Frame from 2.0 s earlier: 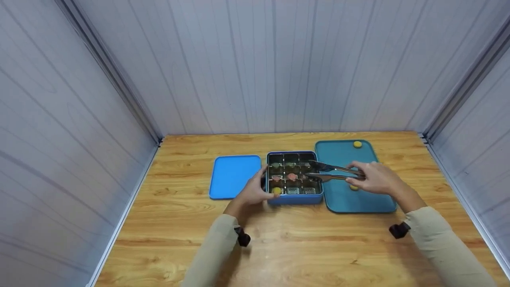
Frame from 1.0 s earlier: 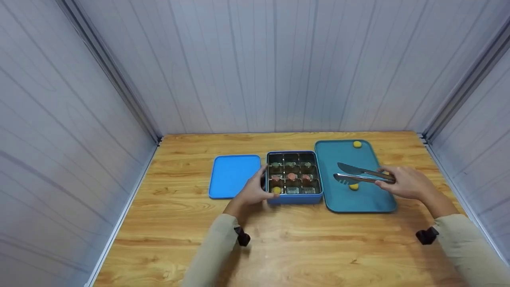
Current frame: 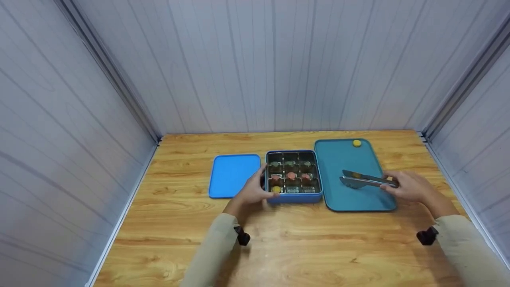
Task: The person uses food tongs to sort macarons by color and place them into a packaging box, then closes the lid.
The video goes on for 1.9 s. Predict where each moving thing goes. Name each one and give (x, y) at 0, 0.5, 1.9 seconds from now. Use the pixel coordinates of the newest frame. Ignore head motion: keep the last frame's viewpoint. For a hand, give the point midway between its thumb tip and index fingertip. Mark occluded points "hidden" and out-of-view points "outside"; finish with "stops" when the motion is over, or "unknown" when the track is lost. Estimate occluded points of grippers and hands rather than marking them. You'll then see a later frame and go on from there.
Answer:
metal food tongs: (371, 180) (372, 181) (360, 168)
right hand: (378, 185) (379, 185) (366, 172)

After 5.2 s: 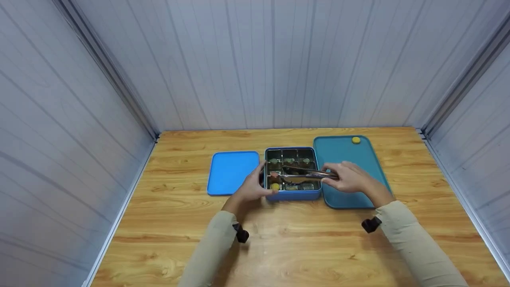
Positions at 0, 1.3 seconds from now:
metal food tongs: (313, 175) (333, 154)
right hand: (318, 177) (335, 155)

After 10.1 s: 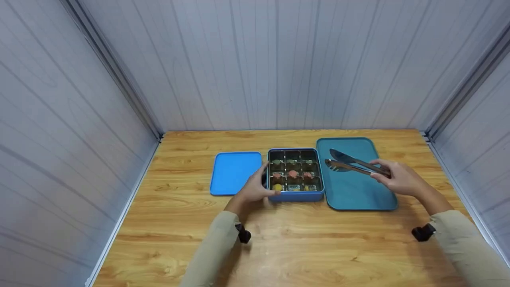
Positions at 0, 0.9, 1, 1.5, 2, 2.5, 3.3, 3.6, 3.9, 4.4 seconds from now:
metal food tongs: (359, 166) (395, 161) (400, 159) (411, 160) (409, 165) (407, 169) stops
left hand: (272, 174) (272, 173) (272, 173) (272, 173) (272, 173) (272, 174) (272, 174) (273, 172) (271, 163) (263, 158)
right hand: (366, 169) (400, 165) (405, 163) (415, 162) (413, 167) (407, 173) (405, 175) (407, 171) (406, 158) (369, 147)

